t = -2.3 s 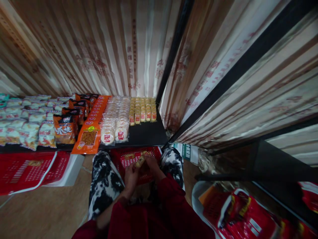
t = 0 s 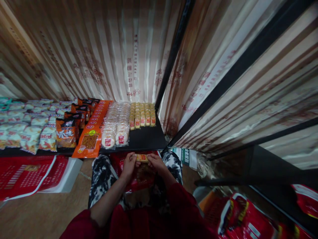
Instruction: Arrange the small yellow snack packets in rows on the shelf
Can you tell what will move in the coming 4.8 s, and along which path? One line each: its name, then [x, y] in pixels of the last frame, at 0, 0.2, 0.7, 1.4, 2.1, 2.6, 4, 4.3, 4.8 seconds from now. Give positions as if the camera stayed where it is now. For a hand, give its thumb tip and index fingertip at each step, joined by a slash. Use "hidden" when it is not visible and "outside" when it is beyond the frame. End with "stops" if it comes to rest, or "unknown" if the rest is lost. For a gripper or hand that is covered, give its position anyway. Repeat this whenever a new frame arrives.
small yellow snack packet: [142, 158] [142, 157] [142, 153] [144, 145] [146, 135] [146, 130] [144, 125] stops
left hand: [137, 153]/[135, 154] [138, 153]/[135, 151] [140, 152]/[138, 149] [142, 144]/[143, 140] [142, 141]/[144, 137] [143, 138]/[146, 134] [143, 131]/[146, 127] stops
right hand: [147, 156]/[145, 158] [147, 157]/[146, 159] [145, 157]/[145, 157] [146, 149]/[145, 148] [147, 139]/[147, 139] [147, 133]/[147, 133] [146, 128]/[147, 126] stops

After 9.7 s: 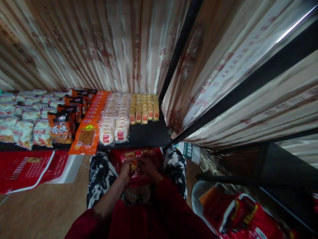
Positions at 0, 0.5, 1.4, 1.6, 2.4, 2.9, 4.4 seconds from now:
small yellow snack packet: [134, 165] [135, 166] [141, 158] [142, 155] [147, 143] [152, 134] [153, 119]
left hand: [133, 164]/[134, 160] [133, 165]/[134, 161] [140, 160]/[138, 152] [141, 157]/[140, 149] [145, 145]/[144, 138] [147, 140]/[149, 131] [150, 129]/[151, 121]
right hand: [141, 164]/[135, 160] [143, 163]/[138, 161] [146, 156]/[145, 154] [147, 154]/[148, 149] [149, 147]/[149, 144] [154, 137]/[153, 133] [154, 123]/[154, 118]

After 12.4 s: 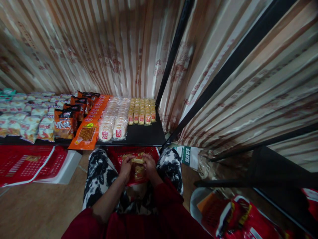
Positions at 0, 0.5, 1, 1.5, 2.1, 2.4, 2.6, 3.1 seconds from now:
small yellow snack packet: [137, 161] [140, 158] [142, 155] [145, 144] [140, 130] [135, 124] [134, 122] [132, 121]
left hand: [135, 162]/[134, 156] [138, 157]/[136, 152] [140, 152]/[139, 148] [142, 142]/[141, 135] [138, 138]/[139, 133] [138, 134]/[137, 129] [138, 133]/[136, 128] [135, 130]/[134, 126]
right hand: [144, 159]/[143, 156] [142, 162]/[141, 155] [142, 159]/[142, 152] [145, 147]/[145, 141] [141, 133]/[141, 128] [137, 129]/[137, 124] [136, 128]/[135, 123] [134, 126]/[134, 122]

